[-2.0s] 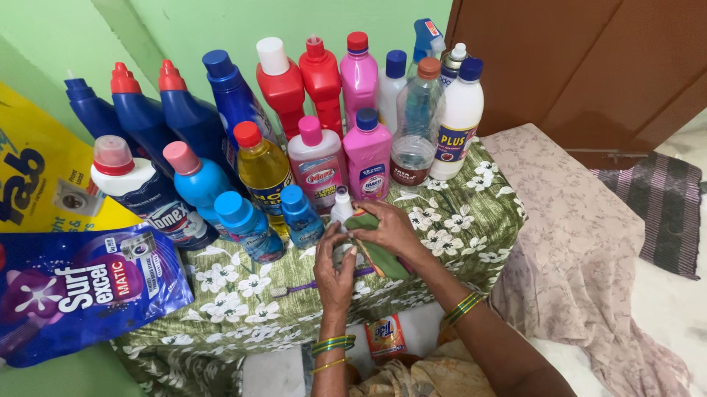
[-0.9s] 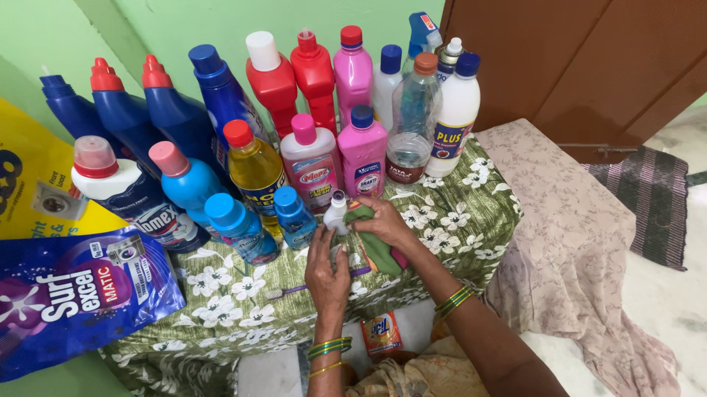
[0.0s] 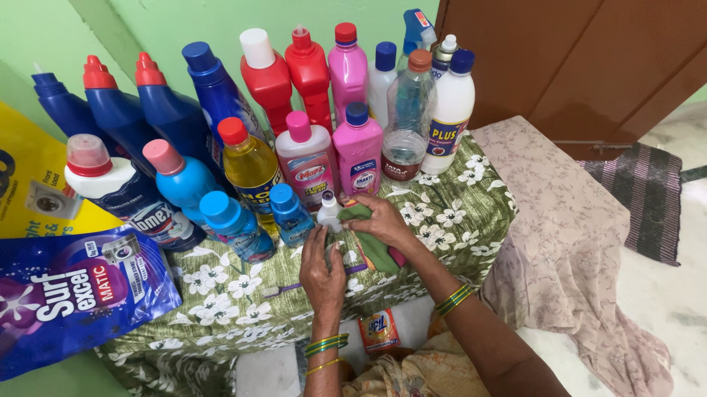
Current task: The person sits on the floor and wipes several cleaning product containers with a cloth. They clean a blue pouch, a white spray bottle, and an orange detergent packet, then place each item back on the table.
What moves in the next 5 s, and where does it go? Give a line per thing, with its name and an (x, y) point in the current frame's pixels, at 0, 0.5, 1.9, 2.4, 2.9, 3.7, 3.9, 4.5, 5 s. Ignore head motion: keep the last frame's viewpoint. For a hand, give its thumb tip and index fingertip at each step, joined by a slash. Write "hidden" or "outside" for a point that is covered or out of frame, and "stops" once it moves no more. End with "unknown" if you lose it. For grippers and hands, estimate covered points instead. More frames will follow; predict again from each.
green cloth with colored edges: (372, 241) (374, 240) (415, 275) (421, 308) (417, 337) hidden hidden hidden hidden
left hand: (334, 246)/(324, 227) (334, 247)/(324, 228) (357, 268)/(354, 248) (387, 295)/(389, 280) (411, 305)/(413, 291) (403, 307)/(410, 291) (401, 309)/(408, 292) (389, 305)/(391, 289) (383, 309)/(383, 289)
right hand: (347, 228)/(343, 203) (348, 227)/(343, 202) (388, 258)/(381, 240) (400, 301)/(391, 283) (402, 326)/(401, 315) (385, 316)/(380, 304) (383, 316)/(375, 305) (364, 324)/(366, 315) (370, 321)/(372, 314)

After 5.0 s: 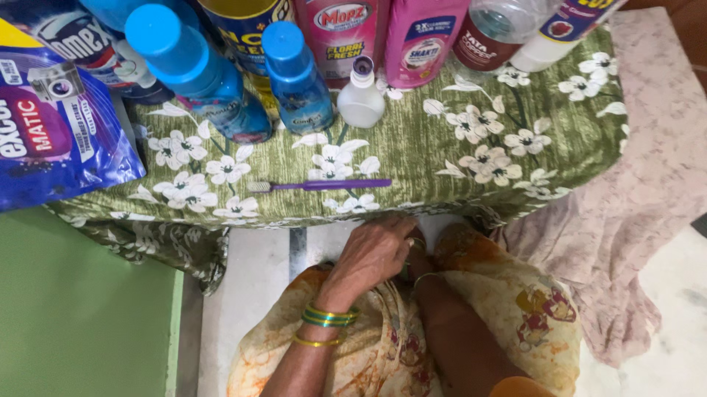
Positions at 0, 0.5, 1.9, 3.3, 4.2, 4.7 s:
orange Tide detergent packet: (391, 250) (405, 266) outside outside outside outside
left hand: (404, 245)/(410, 221) (401, 252)/(406, 234) (320, 356)/(346, 317) outside outside outside
right hand: (378, 238)/(382, 231) (400, 251)/(409, 245) outside outside outside outside

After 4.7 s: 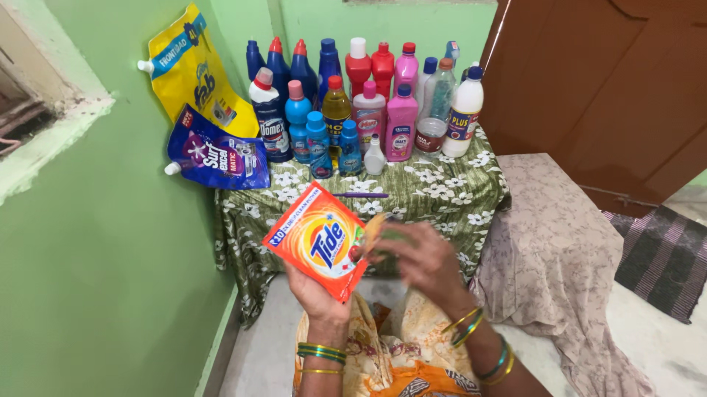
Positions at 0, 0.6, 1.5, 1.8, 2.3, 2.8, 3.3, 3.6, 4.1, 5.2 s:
orange Tide detergent packet: (320, 241) (318, 242) (333, 242) (343, 242) (368, 249) (373, 249) (361, 246) (352, 241) (339, 242) (361, 245)
green cloth with colored edges: (379, 236) (360, 283) (393, 248) (401, 241) (403, 222) (371, 249) (420, 222) (369, 277) (425, 232) (366, 257)
left hand: (281, 248)/(311, 218) (274, 256)/(308, 224) (293, 243)/(325, 217) (304, 243)/(331, 222) (331, 247)/(356, 230) (341, 251)/(363, 234) (321, 247)/(346, 229) (313, 248)/(343, 232) (300, 243)/(331, 219) (322, 252)/(350, 237)
right hand: (406, 249)/(377, 242) (371, 302)/(353, 297) (402, 261)/(381, 257) (417, 260)/(394, 251) (415, 240)/(391, 228) (383, 272)/(362, 262) (432, 241)/(408, 229) (389, 301)/(359, 292) (438, 253)/(414, 245) (384, 276)/(354, 268)

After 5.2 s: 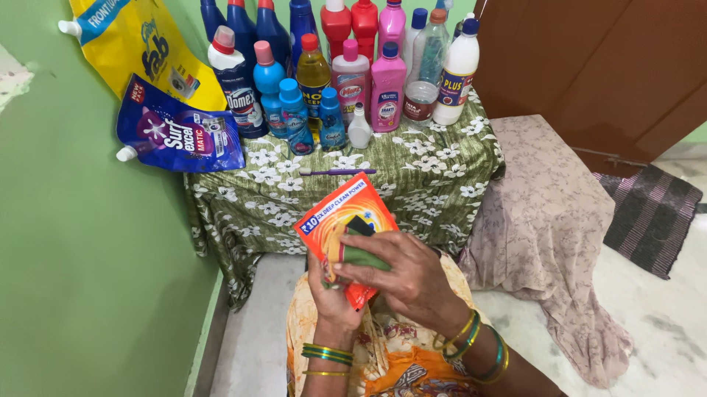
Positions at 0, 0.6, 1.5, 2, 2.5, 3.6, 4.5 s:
orange Tide detergent packet: (350, 235) (344, 236) (350, 224) (341, 218) (345, 215) (357, 234) (334, 213)
green cloth with colored edges: (356, 254) (354, 205) (374, 188) (386, 225) (357, 242) (360, 200) (366, 264)
left hand: (308, 245)/(338, 227) (310, 228)/(335, 207) (308, 215)/(339, 193) (300, 210)/(333, 191) (307, 214)/(340, 203) (322, 219)/(348, 199) (290, 211)/(324, 192)
right hand: (377, 273)/(343, 267) (374, 229)/(335, 215) (372, 216)/(357, 197) (406, 234)/(368, 240) (377, 251)/(334, 252) (384, 215)/(337, 211) (395, 288)/(346, 282)

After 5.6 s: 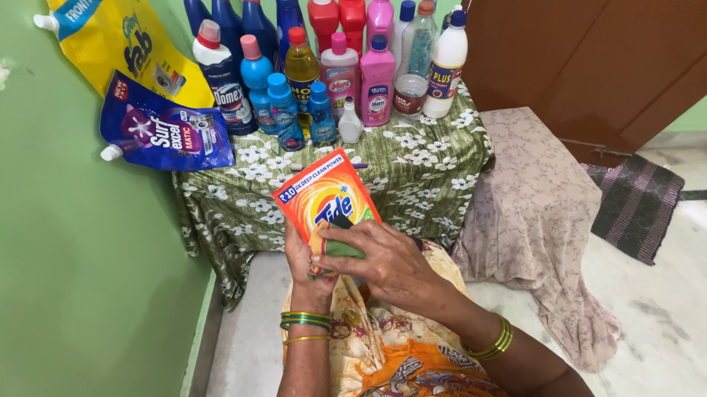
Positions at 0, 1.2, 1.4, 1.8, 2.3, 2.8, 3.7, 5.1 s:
orange Tide detergent packet: (328, 210) (340, 222) (350, 228) (347, 226) (331, 215) (325, 210) (331, 214) (342, 223)
green cloth with colored edges: (337, 245) (371, 211) (348, 209) (368, 185) (381, 197) (381, 218) (352, 252) (358, 193)
left hand: (286, 210)/(315, 193) (302, 214)/(334, 194) (316, 220)/(337, 200) (308, 219)/(336, 199) (287, 212)/(318, 191) (281, 207)/(316, 186) (287, 213)/(321, 194) (301, 216)/(331, 195)
right hand: (366, 267)/(319, 261) (385, 230)/(346, 224) (373, 232)/(326, 225) (382, 211)/(347, 194) (403, 219)/(361, 206) (405, 238)/(363, 225) (375, 278)/(336, 266) (377, 215)/(333, 199)

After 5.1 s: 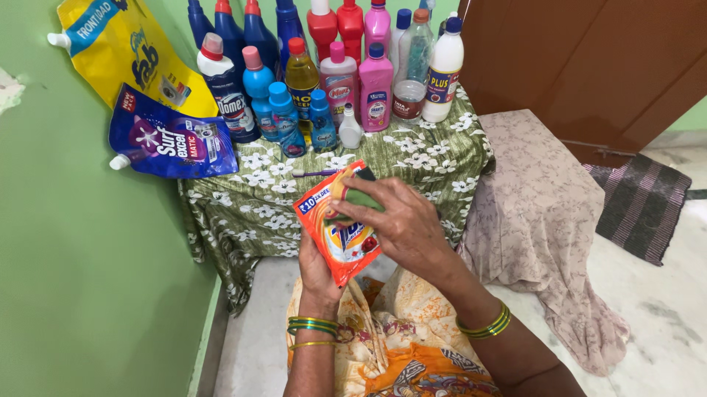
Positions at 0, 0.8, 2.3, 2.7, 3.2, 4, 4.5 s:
orange Tide detergent packet: (342, 226) (324, 218) (334, 221) (336, 221) (353, 210) (322, 214) (317, 226)
green cloth with colored edges: (357, 196) (353, 251) (397, 211) (400, 248) (408, 253) (342, 269) (377, 244)
left hand: (302, 219)/(332, 199) (280, 217)/(314, 198) (291, 220)/(319, 201) (295, 220)/(321, 201) (296, 205)/(307, 186) (280, 235)/(309, 186) (273, 233)/(306, 192)
right hand: (376, 218)/(333, 202) (380, 275)/(338, 267) (400, 211)/(382, 189) (380, 235)/(372, 206) (385, 233)/(380, 208) (339, 288)/(325, 253) (371, 243)/(356, 226)

